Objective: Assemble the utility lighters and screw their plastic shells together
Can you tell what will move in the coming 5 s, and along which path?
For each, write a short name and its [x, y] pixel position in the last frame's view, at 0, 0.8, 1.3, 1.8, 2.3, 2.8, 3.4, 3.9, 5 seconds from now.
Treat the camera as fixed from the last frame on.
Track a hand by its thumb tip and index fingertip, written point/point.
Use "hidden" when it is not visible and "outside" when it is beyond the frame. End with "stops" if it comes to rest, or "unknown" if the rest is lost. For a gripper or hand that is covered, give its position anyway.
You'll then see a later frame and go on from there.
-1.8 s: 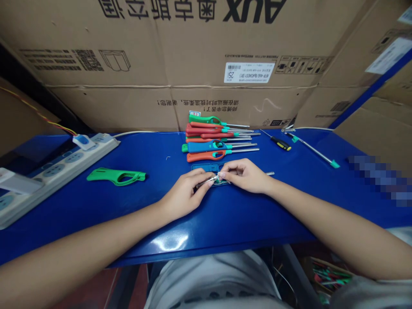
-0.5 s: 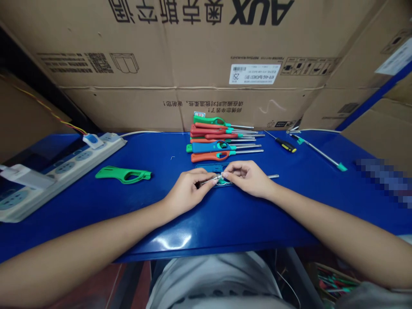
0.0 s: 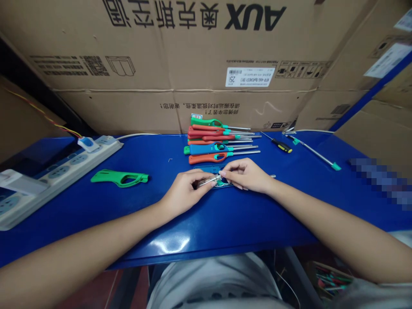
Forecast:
small lighter fuel canister: [207, 181] [206, 180] [201, 187] [202, 186] [202, 185] [202, 187] [201, 187] hidden hidden
left hand: [215, 182]/[217, 180] [214, 183]/[218, 177] [206, 190]/[208, 187] [207, 189]/[205, 187] [207, 188]/[207, 189] [203, 189]/[205, 189] [204, 189]/[204, 189] [213, 198]/[221, 188] [208, 191]/[222, 189]
right hand: [217, 177]/[224, 180] [218, 178]/[224, 180] [220, 169]/[220, 174] [221, 171]/[220, 175] [220, 176]/[217, 176] [223, 193]/[212, 189] [224, 188]/[213, 185] [229, 184]/[225, 184] [236, 185]/[231, 187]

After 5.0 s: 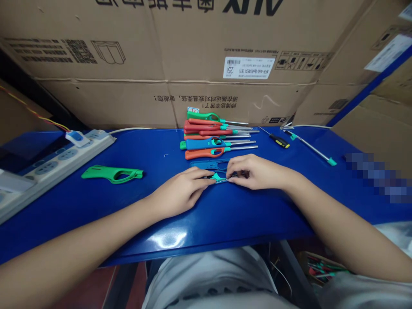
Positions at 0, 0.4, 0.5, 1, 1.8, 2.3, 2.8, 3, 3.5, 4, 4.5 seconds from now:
blue utility lighter with metal nozzle: [219, 179] [219, 179] [219, 179] [219, 179] [215, 177] [215, 174] [214, 168] [214, 167] [212, 175] [212, 171] [212, 168]
blue plastic shell half: [210, 165] [210, 165] [210, 163] [214, 167] [211, 177] [212, 173] hidden hidden hidden hidden hidden
left hand: [205, 187]/[219, 184] [206, 185]/[218, 183] [207, 185]/[217, 183] [203, 176]/[209, 165] [203, 186]/[206, 176] [203, 182]/[206, 171] [202, 174]/[200, 169] [201, 173]/[201, 166] [206, 184]/[206, 174] [205, 181]/[202, 175] [202, 174]/[200, 168]
right hand: [233, 180]/[228, 183] [234, 166]/[228, 167] [232, 167]/[229, 168] [226, 161]/[225, 163] [223, 182]/[218, 172] [226, 179]/[222, 173] [226, 172]/[226, 168] [228, 169]/[231, 167] [225, 180]/[213, 169] [225, 174]/[216, 168] [224, 173]/[218, 160]

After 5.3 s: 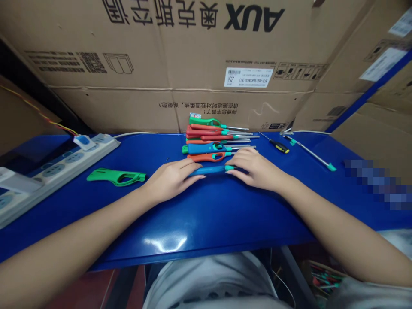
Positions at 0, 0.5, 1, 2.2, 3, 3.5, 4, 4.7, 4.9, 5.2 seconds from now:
blue utility lighter with metal nozzle: [214, 171] [216, 177] [216, 177] [222, 183] stops
black and yellow screwdriver: [278, 146] [278, 146] [278, 146] [276, 116] [199, 145] [233, 147] [235, 148] [231, 158] stops
left hand: [203, 179]/[203, 170] [206, 187]/[205, 178] [206, 185]/[204, 176] [201, 191]/[212, 180] [211, 199]/[216, 184] [189, 162]/[199, 153] [199, 172]/[199, 170] [204, 185]/[201, 180] stops
right hand: [228, 174]/[226, 170] [232, 176]/[232, 177] [229, 177]/[232, 178] [277, 113]/[267, 115] [194, 143]/[193, 144] [245, 130]/[239, 141] [245, 131]/[239, 143] [237, 140]/[235, 151] [236, 141]/[236, 153] [234, 143]/[232, 154]

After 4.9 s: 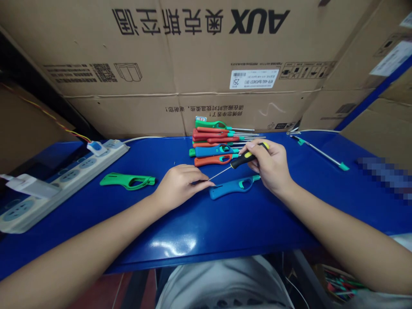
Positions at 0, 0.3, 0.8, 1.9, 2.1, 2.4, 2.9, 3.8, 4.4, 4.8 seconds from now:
black and yellow screwdriver: [240, 160] [239, 162] [243, 158] [225, 151] [229, 151] [230, 147] [226, 152] [225, 156] [221, 159] [224, 160]
left hand: [214, 187]/[209, 183] [214, 187]/[209, 183] [215, 185]/[212, 171] [220, 192]/[218, 194] [219, 189]/[217, 192] [223, 197]/[221, 188] [219, 198]/[224, 185] [221, 201]/[216, 192] [221, 202]/[217, 195] [222, 201]/[219, 195]
right hand: [246, 142]/[246, 154] [244, 144]/[242, 156] [250, 139]/[246, 151] [216, 153]/[206, 126] [213, 158]/[212, 129] [218, 155]/[219, 124] [215, 160]/[216, 133] [213, 166]/[208, 139] [217, 160]/[209, 143] [218, 161]/[209, 142]

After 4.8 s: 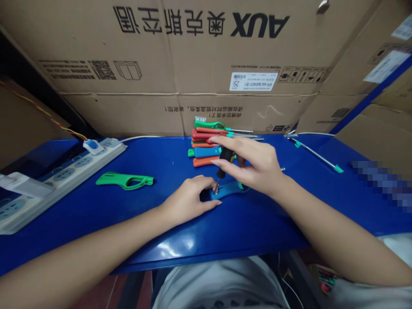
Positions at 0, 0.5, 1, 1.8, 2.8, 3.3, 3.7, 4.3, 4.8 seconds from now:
right hand: [219, 162]/[209, 142] [226, 156]/[212, 146] [223, 154]/[210, 140] [221, 161]/[213, 149] [221, 158]/[209, 147] [217, 165]/[211, 150] [215, 171]/[208, 152] [223, 162]/[205, 154] [215, 176]/[206, 157]

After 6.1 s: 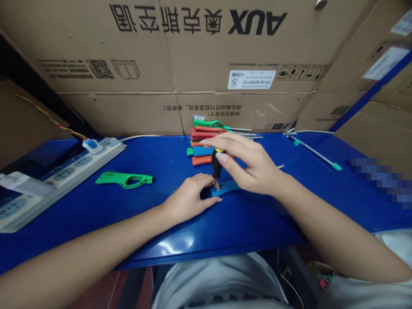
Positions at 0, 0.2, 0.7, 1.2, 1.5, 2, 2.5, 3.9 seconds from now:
blue utility lighter with metal nozzle: [228, 187] [229, 186] [228, 186] [227, 188] [222, 191] [225, 188] [229, 189] [209, 125]
black and yellow screwdriver: [216, 165] [217, 166] [216, 168] [216, 168] [215, 170] [218, 166] [262, 127] [268, 145]
left hand: [221, 200]/[218, 191] [221, 200]/[219, 192] [220, 199]/[218, 191] [220, 198]/[219, 191] [219, 197]/[221, 189] [221, 198]/[221, 190] [207, 201]/[216, 187] [198, 125]/[199, 123]
right hand: [217, 160]/[204, 150] [213, 165]/[206, 157] [211, 167]/[206, 160] [216, 160]/[201, 154] [206, 172]/[200, 161] [214, 159]/[200, 148] [256, 127]/[253, 117] [271, 153]/[267, 148]

